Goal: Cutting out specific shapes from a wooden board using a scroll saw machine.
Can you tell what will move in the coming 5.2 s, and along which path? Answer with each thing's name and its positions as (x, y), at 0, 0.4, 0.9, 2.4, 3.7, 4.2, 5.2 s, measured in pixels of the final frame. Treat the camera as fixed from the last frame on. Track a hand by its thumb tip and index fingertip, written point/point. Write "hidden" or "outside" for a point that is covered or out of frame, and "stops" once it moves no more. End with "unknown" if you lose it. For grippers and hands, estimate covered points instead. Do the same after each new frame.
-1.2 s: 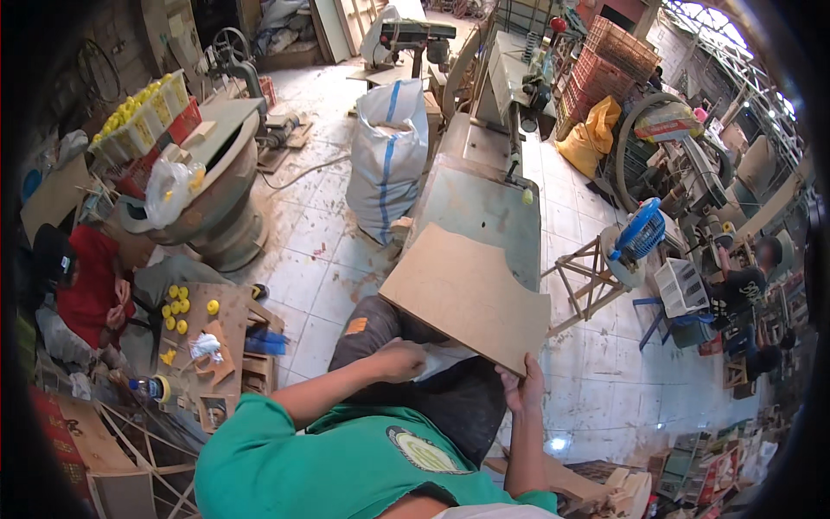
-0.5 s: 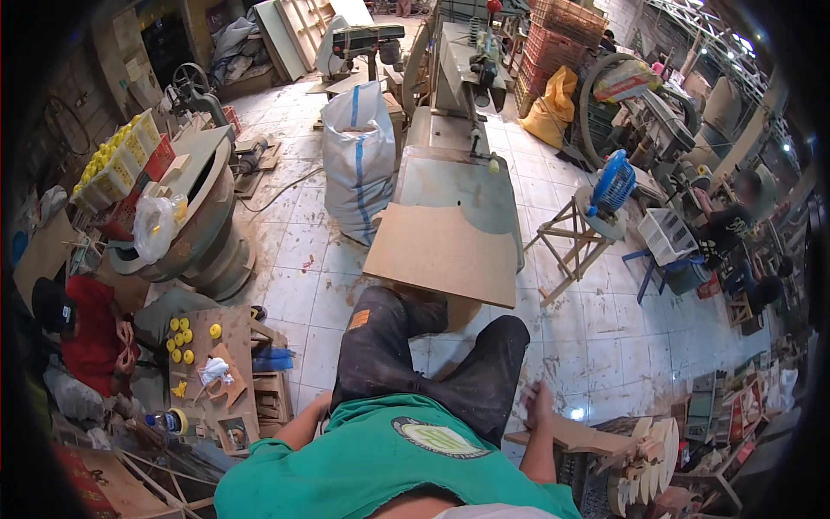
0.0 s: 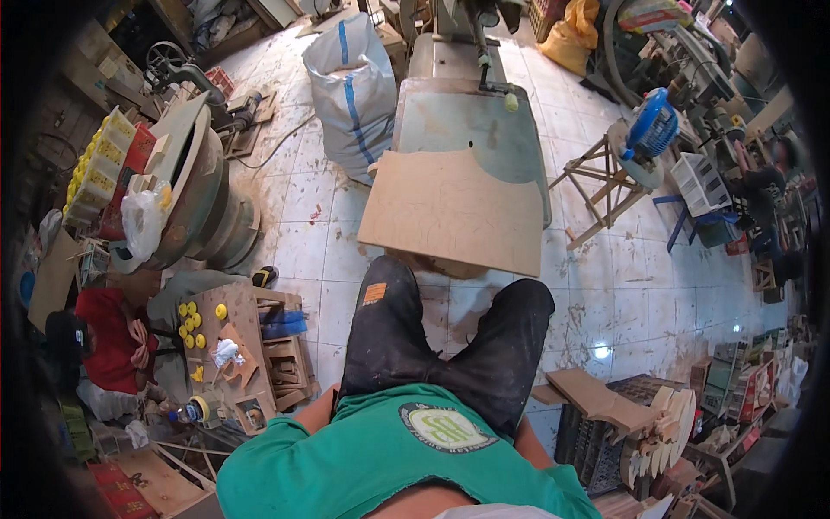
tan wooden board with curved cut edge: (451, 211) (451, 211) (451, 211) (460, 217) (461, 216) (462, 211) (465, 196)
left hand: (370, 371)/(369, 374) (362, 372)/(362, 375) (368, 333)/(370, 334) (393, 201)/(383, 182) (434, 185)/(421, 154) (440, 181)/(429, 150) (440, 172)/(434, 139)
right hand: (505, 366)/(498, 370) (503, 369)/(500, 374) (523, 337)/(523, 340) (489, 290)/(513, 250) (486, 295)/(501, 241) (486, 287)/(502, 234) (503, 269)/(510, 218)

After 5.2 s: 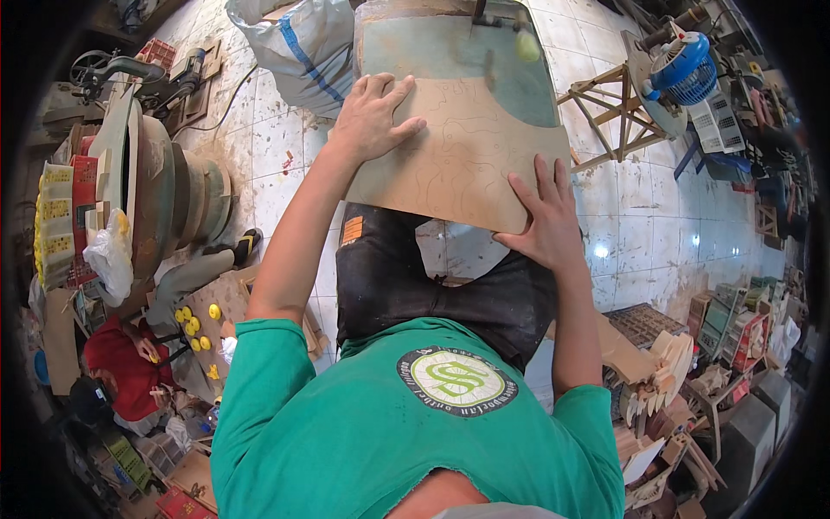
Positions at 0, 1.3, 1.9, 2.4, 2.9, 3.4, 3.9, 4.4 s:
tan wooden board with curved cut edge: (456, 154) (481, 150) (484, 159) (483, 159) (491, 152) (489, 148) stops
blue electric fan: (682, 70) (682, 70) (682, 70) (687, 83) (692, 152) (676, 220) (661, 245) (663, 245)
round-topped wooden stool: (621, 110) (621, 110) (621, 112) (625, 121) (622, 181) (614, 231) (600, 250) (612, 254)
left hand: (420, 120)/(408, 78) (435, 136)/(400, 96) (419, 147)/(392, 104) (421, 143)/(393, 100) (431, 130)/(399, 92) (432, 127)/(397, 90) (441, 130)/(405, 92) (442, 131)/(407, 91)
right hand: (507, 237)/(515, 177) (579, 174)/(586, 138) (671, 133)/(663, 137) (667, 146)/(667, 140) (651, 211)/(654, 202) (635, 266)/(638, 258) (626, 288)/(629, 278) (632, 299)/(634, 294)

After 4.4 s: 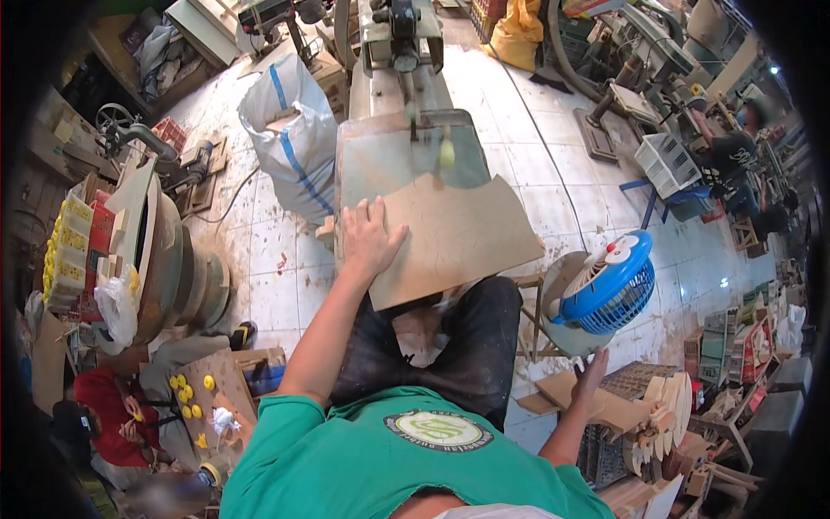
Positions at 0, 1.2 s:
right hand: (604, 351)/(608, 348) (487, 268)/(504, 225)

